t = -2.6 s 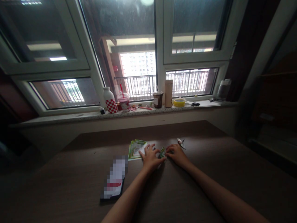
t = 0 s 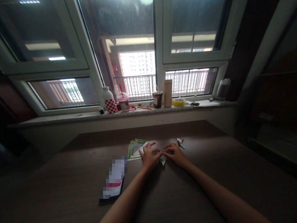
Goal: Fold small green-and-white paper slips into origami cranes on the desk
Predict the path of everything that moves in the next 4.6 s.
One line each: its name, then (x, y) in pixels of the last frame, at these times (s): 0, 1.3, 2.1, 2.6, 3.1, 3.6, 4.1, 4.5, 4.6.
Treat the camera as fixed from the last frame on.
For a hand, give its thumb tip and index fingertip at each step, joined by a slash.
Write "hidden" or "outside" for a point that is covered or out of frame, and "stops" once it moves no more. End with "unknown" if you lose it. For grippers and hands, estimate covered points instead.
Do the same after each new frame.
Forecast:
green-and-white folded paper slip: (162, 160) (161, 160) (161, 158) (164, 153) (164, 154) (164, 154) stops

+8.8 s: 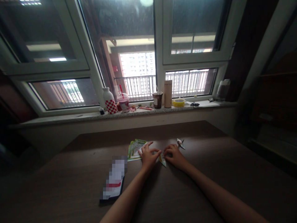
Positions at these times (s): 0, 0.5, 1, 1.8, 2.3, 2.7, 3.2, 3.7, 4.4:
left hand: (160, 151)/(160, 152) (160, 151)/(161, 151) (161, 154)/(161, 156) (163, 156)/(162, 156) (163, 156)/(163, 156) (163, 155)/(163, 154) (162, 155)/(162, 153) (162, 156)/(161, 154) (165, 162)/(162, 154)

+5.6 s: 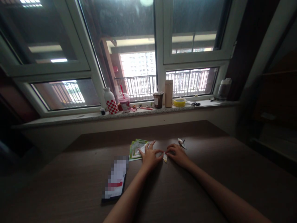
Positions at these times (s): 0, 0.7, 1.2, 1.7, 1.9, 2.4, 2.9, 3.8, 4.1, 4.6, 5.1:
left hand: (163, 156)/(164, 153) (164, 154)/(163, 154) (162, 154)/(163, 153) (163, 156)/(162, 154) (164, 158)/(163, 154) (166, 163)/(163, 155) (163, 159)/(163, 154) (163, 156)/(163, 154) (163, 157)/(163, 154) (163, 158)/(163, 154) (161, 154)/(161, 151)
right hand: (167, 154)/(166, 153) (165, 153)/(166, 153) (167, 153)/(165, 152) (166, 155)/(165, 153) (166, 157)/(165, 153) (166, 161)/(166, 153) (166, 162)/(165, 154) (167, 156)/(166, 155) stops

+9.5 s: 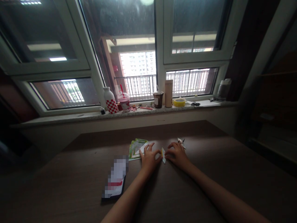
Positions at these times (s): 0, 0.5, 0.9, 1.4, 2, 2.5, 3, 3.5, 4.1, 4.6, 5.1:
left hand: (161, 158)/(161, 155) (162, 157)/(162, 156) (162, 157)/(161, 157) (161, 157)/(160, 157) (161, 157)/(161, 155) (161, 154)/(161, 154) (161, 152)/(161, 153) (157, 149)/(158, 148) (162, 153)/(162, 152) (163, 155)/(163, 151) (163, 156)/(163, 153)
right hand: (166, 157)/(165, 155) (166, 157)/(165, 155) (165, 156)/(165, 155) (166, 156)/(167, 153) (166, 156)/(166, 154) (166, 153)/(166, 154) (165, 154)/(166, 153) (170, 151)/(170, 153) (167, 154)/(165, 155) stops

